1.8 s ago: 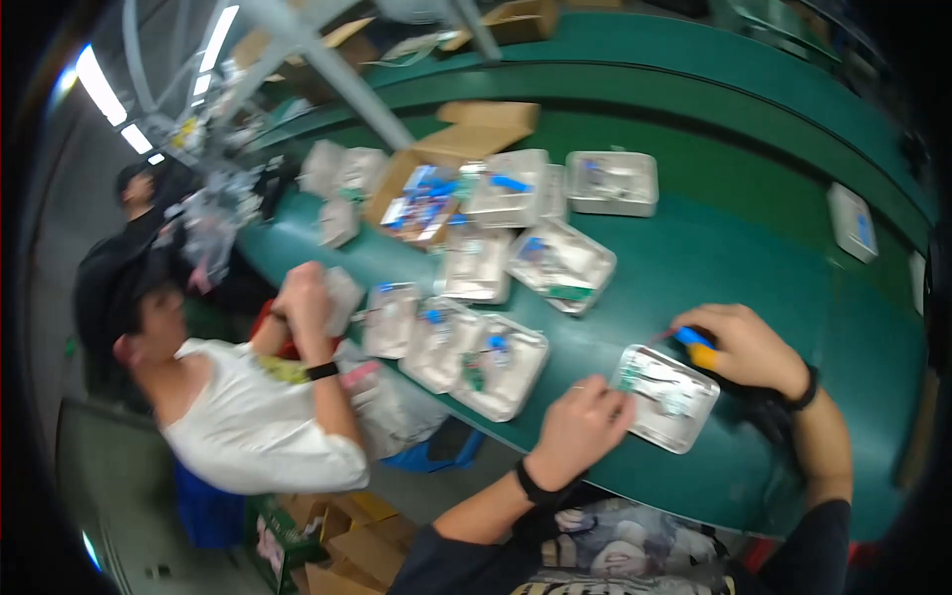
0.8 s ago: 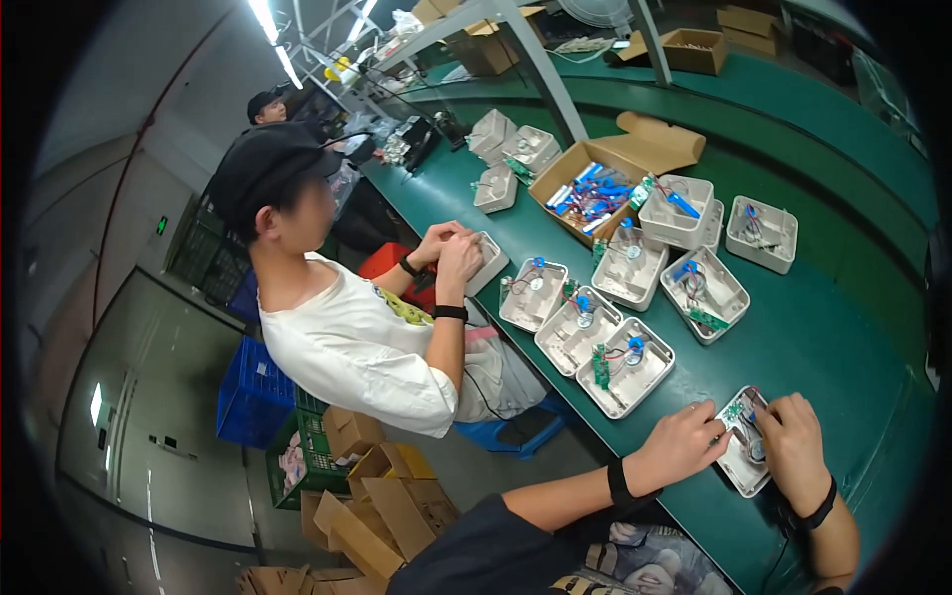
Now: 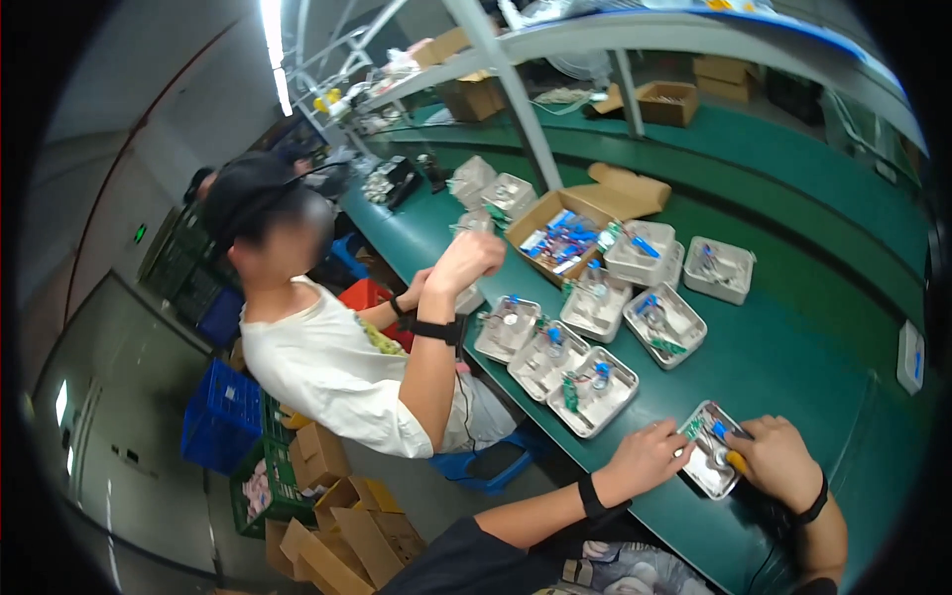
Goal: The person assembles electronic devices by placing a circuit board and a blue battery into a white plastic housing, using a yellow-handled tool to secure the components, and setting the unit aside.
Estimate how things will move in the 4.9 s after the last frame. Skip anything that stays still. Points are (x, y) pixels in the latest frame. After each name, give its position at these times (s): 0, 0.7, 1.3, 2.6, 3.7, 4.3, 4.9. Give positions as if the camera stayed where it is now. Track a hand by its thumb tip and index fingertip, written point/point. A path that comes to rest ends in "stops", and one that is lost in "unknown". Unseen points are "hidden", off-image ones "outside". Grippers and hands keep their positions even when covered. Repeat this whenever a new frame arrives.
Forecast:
white plastic housing: (711, 449) (734, 435) (764, 420) (749, 434) (853, 297) stops
white plastic housing: (593, 391) (593, 391) (593, 391) (602, 390) (701, 442) stops
blue cylindrical battery: (721, 431) (743, 417) (760, 409) (761, 429) (859, 303) stops
blue cylindrical battery: (602, 369) (602, 369) (602, 369) (600, 372) (721, 448) (754, 403) (759, 399)
green circuit board: (570, 393) (570, 393) (570, 393) (574, 383) (704, 415) (701, 415) (711, 425)
left hand: (689, 448)/(678, 448) (670, 465)/(668, 453) (683, 461)/(688, 435) (607, 416)/(603, 410) (659, 449)/(672, 435) (681, 420)/(678, 412) (693, 427)/(694, 420)
right hand: (732, 458)/(730, 440) (731, 472)/(728, 454) (722, 458)/(721, 439) (736, 490)/(736, 485) (753, 426)/(756, 400) (739, 420)/(735, 405) (723, 448)/(721, 433)

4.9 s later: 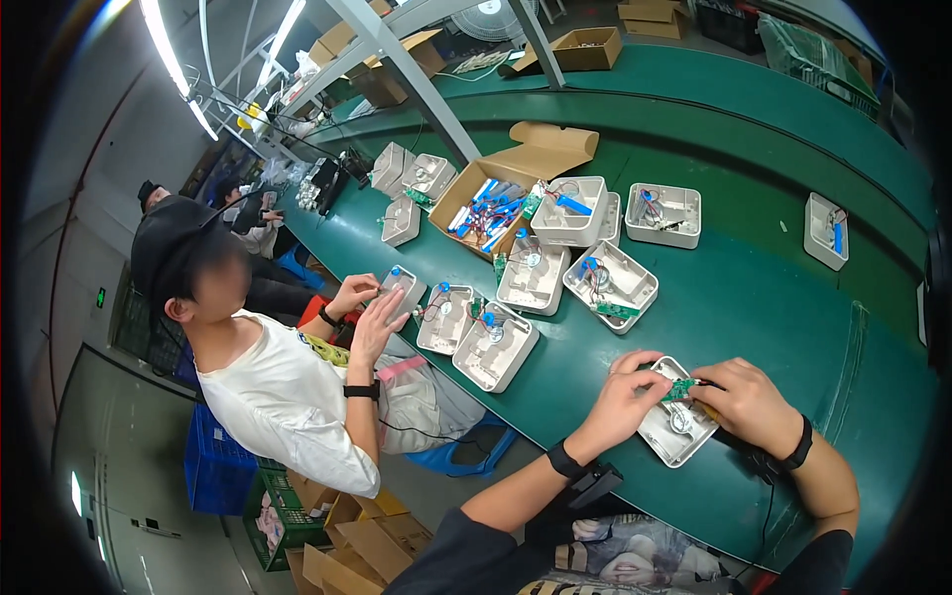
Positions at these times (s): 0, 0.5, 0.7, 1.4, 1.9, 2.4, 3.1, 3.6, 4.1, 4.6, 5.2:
white plastic housing: (675, 414) (677, 423) (681, 434) (690, 444) (690, 445) (684, 429) stops
left hand: (663, 388)/(664, 379) (646, 417)/(648, 381) (658, 418)/(660, 386) (663, 424)/(662, 416) (660, 423)/(661, 416) (653, 419)/(654, 412) (653, 420)/(652, 415) unknown
right hand: (700, 408)/(695, 393) (698, 396)/(697, 379) (695, 410)/(690, 394) (703, 429)/(700, 412) (702, 421)/(697, 411) (718, 390)/(712, 379) (709, 430)/(705, 413) (718, 442)/(695, 415) (723, 452)/(690, 424) (721, 446)/(688, 421) (720, 384)/(718, 367)

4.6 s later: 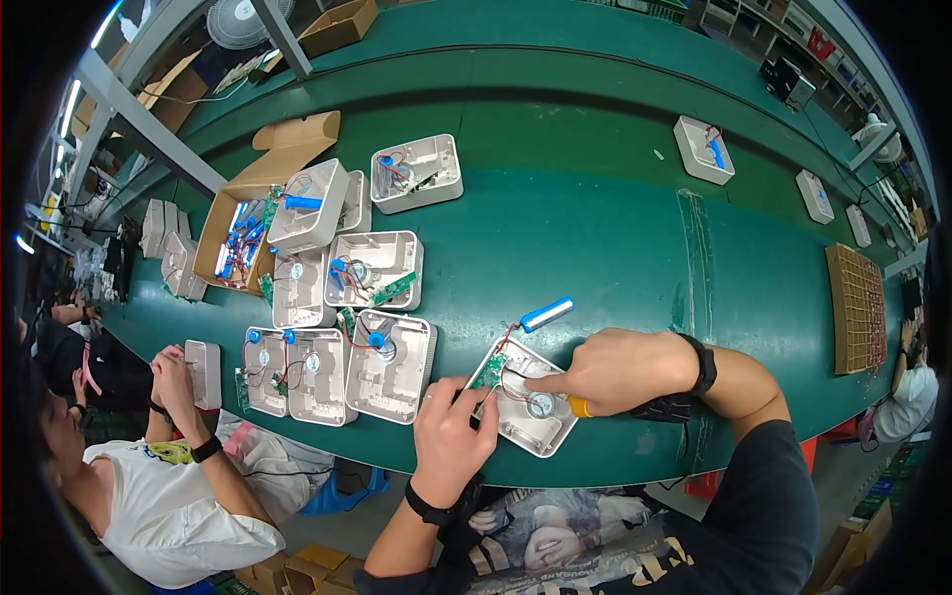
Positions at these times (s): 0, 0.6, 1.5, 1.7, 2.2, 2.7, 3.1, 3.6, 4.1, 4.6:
white plastic housing: (522, 396) (523, 400) (507, 399) (503, 404) (494, 399) (491, 415) (486, 434) (518, 359) (593, 130) (599, 145)
white plastic housing: (391, 366) (391, 366) (391, 366) (391, 366) (391, 366) (391, 366) (391, 366) (403, 364) (491, 382) (489, 393)
blue cylindrical battery: (546, 314) (548, 321) (523, 368) (521, 368) (520, 369) (520, 376) (519, 388) (550, 334) (613, 131) (619, 145)
blue cylindrical battery: (376, 341) (376, 341) (376, 341) (376, 341) (376, 341) (376, 341) (376, 341) (394, 343) (494, 368) (490, 369)
green circuit board: (491, 372) (489, 374) (489, 375) (489, 377) (487, 376) (489, 375) (489, 376) (511, 315) hidden hidden
green circuit board: (348, 320) (348, 320) (348, 320) (348, 320) (348, 320) (348, 320) (348, 320) (361, 328) (455, 339) (445, 347)
left hand: (489, 397)/(485, 395) (490, 401)/(486, 397) (492, 399)/(486, 397) (491, 400)/(485, 397) (491, 400)/(485, 396) (494, 398)/(488, 395) (493, 411)/(483, 397) (438, 415)/(423, 401) (492, 443)/(488, 429) (447, 356)/(438, 349)
right hand: (583, 394)/(531, 382) (550, 332)/(541, 315) (550, 374)/(525, 361) (560, 378)/(531, 366) (564, 394)/(537, 369) (555, 402)/(538, 365) (569, 421)/(555, 381) (603, 364)/(598, 351) (629, 161)/(622, 152) (514, 367)/(483, 353)

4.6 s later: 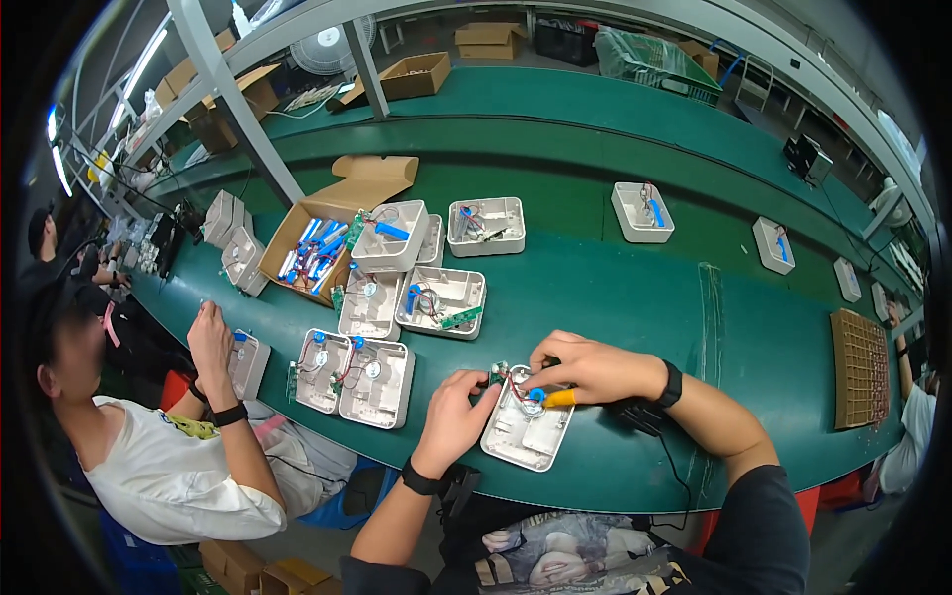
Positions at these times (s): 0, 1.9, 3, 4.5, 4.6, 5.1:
white plastic housing: (528, 419) (552, 435) (556, 448) (556, 426) stops
blue cylindrical battery: (535, 394) (572, 346) (572, 346) (560, 358) stops
green circuit board: (492, 378) (538, 379) (530, 408) (520, 403) stops
left hand: (492, 386)/(484, 380) (522, 432)/(513, 392) (526, 433)/(523, 424) (524, 432)/(517, 431) stops
right hand: (552, 399)/(527, 384) (567, 397)/(562, 385) (565, 416)/(558, 410) (580, 354)/(558, 344) (581, 355)/(558, 345) (580, 424)/(568, 410)

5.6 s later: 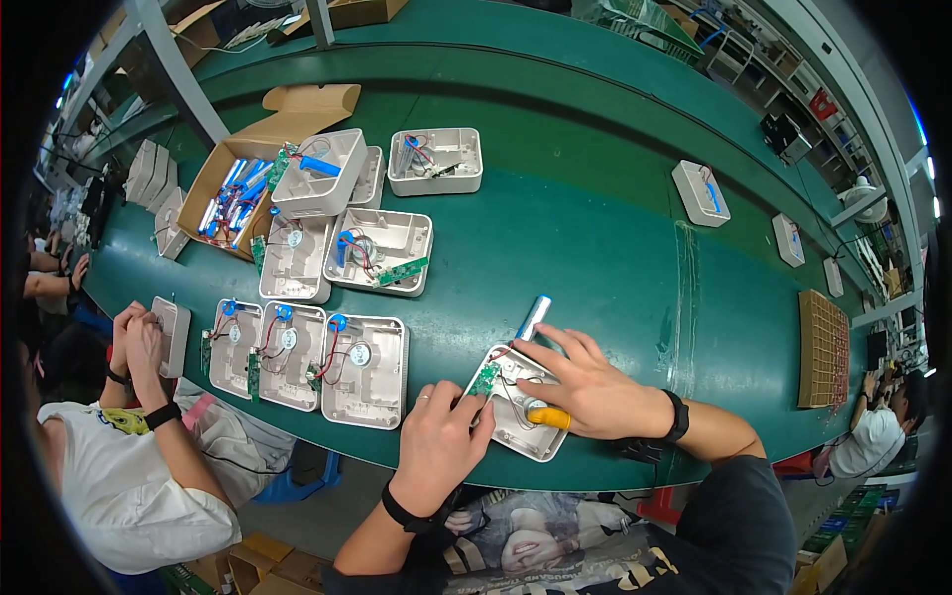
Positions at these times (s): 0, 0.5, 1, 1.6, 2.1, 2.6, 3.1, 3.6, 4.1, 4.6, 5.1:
white plastic housing: (519, 403) (549, 402) (512, 406) (494, 405) (504, 410) (515, 405) (595, 219) (644, 166) (690, 172) stops
white plastic housing: (364, 370) (364, 370) (364, 370) (364, 370) (364, 370) (364, 370) (359, 367) (468, 371) (467, 381) stops
blue cylindrical battery: (533, 320) (527, 329) (543, 360) (522, 375) (519, 376) (532, 382) (614, 216) (661, 170) (705, 178) stops
blue cylindrical battery: (338, 323) (338, 323) (338, 323) (338, 323) (338, 323) (338, 323) (332, 325) (481, 336) (498, 313) (503, 309) (509, 303)
green circuit board: (483, 379) (482, 378) (484, 378) (485, 381) (484, 381) (473, 390) (563, 191) hidden hidden hidden hidden
green circuit board: (314, 376) (314, 376) (314, 376) (314, 376) (314, 376) (314, 376) (310, 380) (418, 344) (428, 341) (439, 333) (442, 318)
left hand: (486, 408)/(479, 405) (481, 406)/(476, 401) (486, 405)/(477, 402) (487, 406)/(480, 402) (489, 407)/(480, 402) (439, 412)/(433, 396) (408, 413)/(393, 400) (461, 429)/(464, 412) (410, 349)/(407, 345) (424, 321)/(420, 326) (425, 377)/(389, 352)
right hand: (540, 415)/(524, 389) (542, 331)/(526, 315) (541, 387)/(535, 356) (554, 391)/(533, 371) (539, 384)/(522, 365) (561, 387)/(543, 368) (628, 235)/(620, 230) (674, 179)/(672, 174) (485, 343)/(462, 309) (478, 338)/(458, 319) (479, 328)/(474, 317)

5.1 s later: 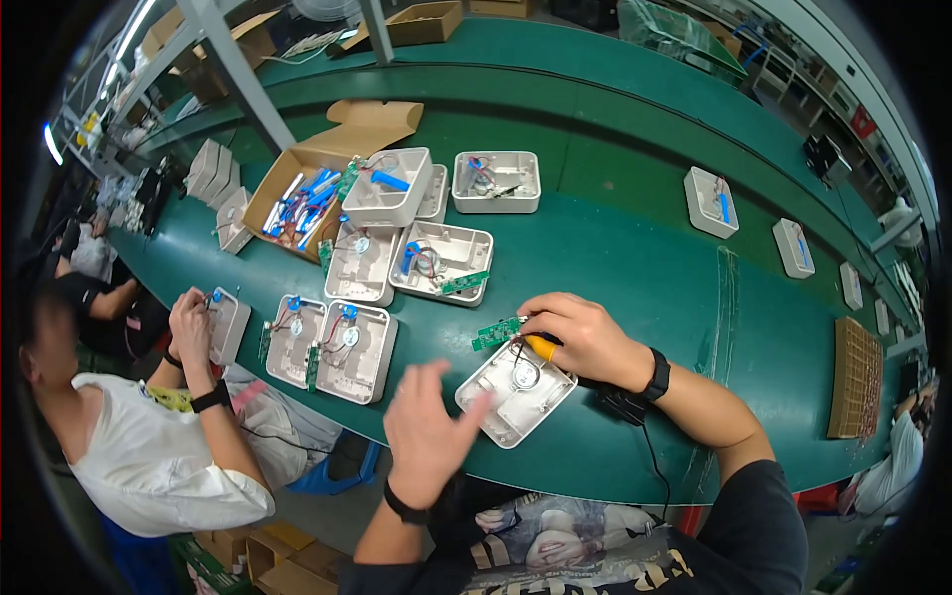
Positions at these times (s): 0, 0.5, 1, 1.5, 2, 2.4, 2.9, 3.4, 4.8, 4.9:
white plastic housing: (516, 391) (539, 396) (542, 417) (544, 424) (546, 423) (547, 421) (545, 423) (544, 423) hidden hidden
green circuit board: (498, 333) (513, 348) (515, 383) (520, 383) (522, 382) (525, 380) (525, 379) (520, 381) hidden hidden
left hand: (477, 387)/(444, 362) (509, 398)/(479, 334) (509, 393)/(497, 358) (514, 404)/(510, 391) stops
right hand: (530, 344)/(527, 334) (549, 348)/(547, 339) (555, 390)/(549, 375) (558, 392)/(556, 382) (558, 394)/(559, 386) (556, 391)/(560, 385) (558, 392)/(562, 385) (559, 392)/(563, 385) (577, 422)/(563, 402) (577, 426)/(563, 406)

